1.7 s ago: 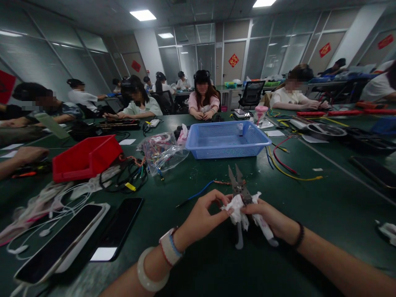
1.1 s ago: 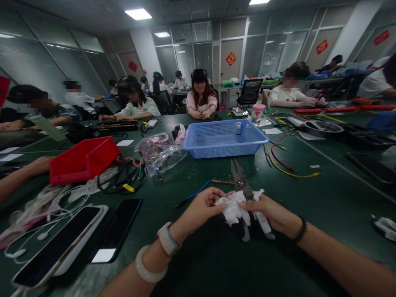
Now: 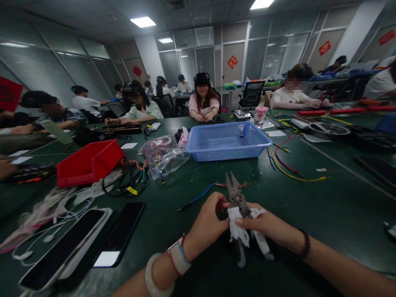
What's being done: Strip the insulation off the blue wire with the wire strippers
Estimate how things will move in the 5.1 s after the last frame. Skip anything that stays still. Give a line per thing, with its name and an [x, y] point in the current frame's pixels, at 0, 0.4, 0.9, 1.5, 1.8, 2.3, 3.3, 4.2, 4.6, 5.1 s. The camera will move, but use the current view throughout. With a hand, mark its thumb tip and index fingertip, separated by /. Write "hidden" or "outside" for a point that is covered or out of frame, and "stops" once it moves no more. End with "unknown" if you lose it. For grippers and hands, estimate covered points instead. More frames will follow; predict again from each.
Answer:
metal wire strippers: [241, 208] [243, 204] [241, 203] [238, 201] [239, 202] [243, 207] [262, 185] [260, 180] [251, 187] [245, 193]
crumpled white tissue: [241, 225] [243, 223] [240, 220] [240, 215] [240, 215] [246, 225] [260, 204] [267, 187] [261, 186] [255, 188]
blue wire with copper end: [203, 194] [203, 194] [203, 194] [203, 194] [203, 194] [203, 194] [209, 190] [225, 190] [229, 198] [232, 200]
left hand: [231, 221]/[228, 206] [240, 221]/[234, 205] [242, 222]/[232, 211] [239, 217]/[229, 207] [241, 221]/[231, 208] [247, 232]/[236, 216] [206, 195]/[208, 192] [222, 196]/[225, 204] [227, 202]/[231, 208] [229, 204]/[233, 214]
right hand: [237, 223]/[224, 205] [239, 218]/[228, 208] [240, 216]/[231, 197] [234, 221]/[234, 217] [237, 228]/[231, 208] [241, 228]/[235, 224] [250, 198]/[245, 196] [259, 185]/[254, 180] [267, 191]/[253, 174] [263, 195]/[246, 174]

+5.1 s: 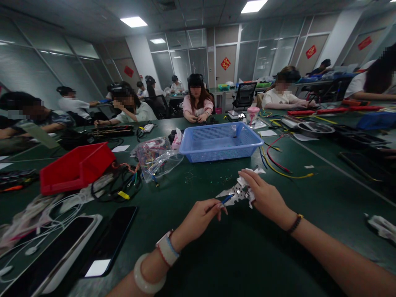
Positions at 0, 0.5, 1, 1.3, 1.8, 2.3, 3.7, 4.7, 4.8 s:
right hand: [256, 193]/[239, 173] [253, 196]/[237, 178] [255, 195]/[238, 177] [255, 195]/[238, 176] [251, 193]/[240, 181] [254, 194]/[238, 179] [251, 196]/[235, 179] [249, 191]/[240, 180] [248, 190]/[240, 179]

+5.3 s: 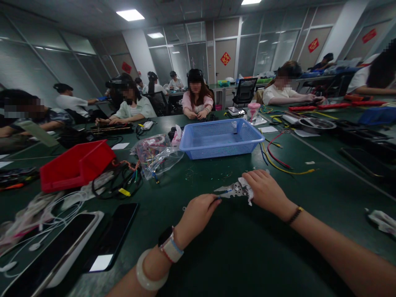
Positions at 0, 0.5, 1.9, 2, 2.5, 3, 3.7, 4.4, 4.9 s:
crumpled white tissue: [247, 188] [248, 188] [245, 177] [244, 177] [244, 180] [244, 183] [244, 178] [244, 180] [248, 183]
blue wire with copper end: [220, 196] [219, 198] [224, 208] [223, 211] [224, 216] [225, 213] [221, 211] [223, 215] [225, 216]
left hand: [219, 202]/[221, 202] [218, 203]/[221, 203] [230, 211]/[234, 214] [231, 211]/[235, 214] [232, 213]/[235, 213] [233, 215]/[235, 215] [228, 206]/[235, 211] [230, 210]/[235, 217] [231, 213]/[236, 223]
right hand: [247, 186]/[242, 179] [248, 184]/[244, 181] [258, 184]/[239, 170] [257, 186]/[238, 170] [249, 185]/[237, 174] [248, 183]/[241, 179] [253, 187]/[237, 173] [252, 188]/[237, 176] [249, 184]/[244, 180]

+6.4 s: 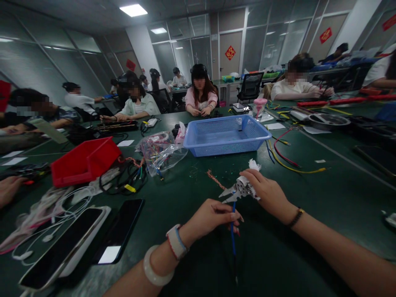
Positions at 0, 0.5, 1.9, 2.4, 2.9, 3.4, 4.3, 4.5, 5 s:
metal wire strippers: [241, 190] [243, 188] [266, 145] [257, 163] [247, 182] [248, 181] [249, 189] [248, 192] [251, 209]
crumpled white tissue: [249, 180] [254, 180] [275, 151] [267, 167] [258, 185] [258, 183] [259, 192] [260, 200] [259, 231]
blue wire with copper end: [233, 221] [233, 217] [215, 194] [218, 194] [222, 200] [222, 200] [224, 192] stops
left hand: [242, 219]/[244, 221] [241, 218]/[243, 221] [216, 184]/[220, 187] [220, 192]/[223, 196] [225, 197]/[229, 206] [224, 197]/[227, 205] [226, 197]/[230, 205] [226, 198]/[230, 208] [223, 198]/[227, 207]
right hand: [256, 184]/[242, 175] [257, 182]/[248, 176] [272, 152]/[268, 147] unknown

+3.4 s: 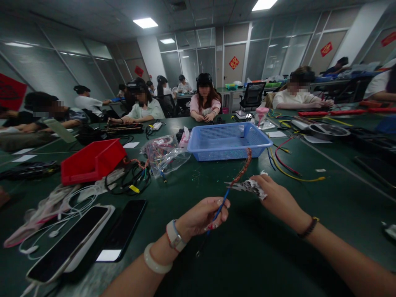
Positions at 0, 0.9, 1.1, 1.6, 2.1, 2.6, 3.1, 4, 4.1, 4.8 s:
metal wire strippers: [249, 186] [250, 195] [248, 198] [252, 214] [247, 205] [251, 209] [251, 183] [244, 191] stops
crumpled white tissue: [259, 189] [260, 198] [260, 206] [259, 235] [253, 225] [255, 228] [260, 183] [253, 182] stops
blue wire with copper end: [223, 203] [226, 196] [226, 196] [225, 196] [218, 188] [213, 182] [226, 191] [230, 197] stops
left hand: [226, 200]/[229, 208] [228, 200]/[231, 209] [227, 202]/[231, 211] [225, 201]/[228, 211] [222, 192]/[223, 200] [215, 185]/[216, 194] [224, 195]/[225, 205] [228, 200]/[229, 211] stops
right hand: [261, 191]/[250, 182] [256, 199]/[253, 203] [255, 212]/[257, 215] [258, 240]/[263, 243] [245, 222]/[243, 226] [255, 224]/[245, 232] [261, 187]/[250, 172] [258, 193]/[246, 175] [258, 191]/[247, 176] [258, 188]/[248, 177]

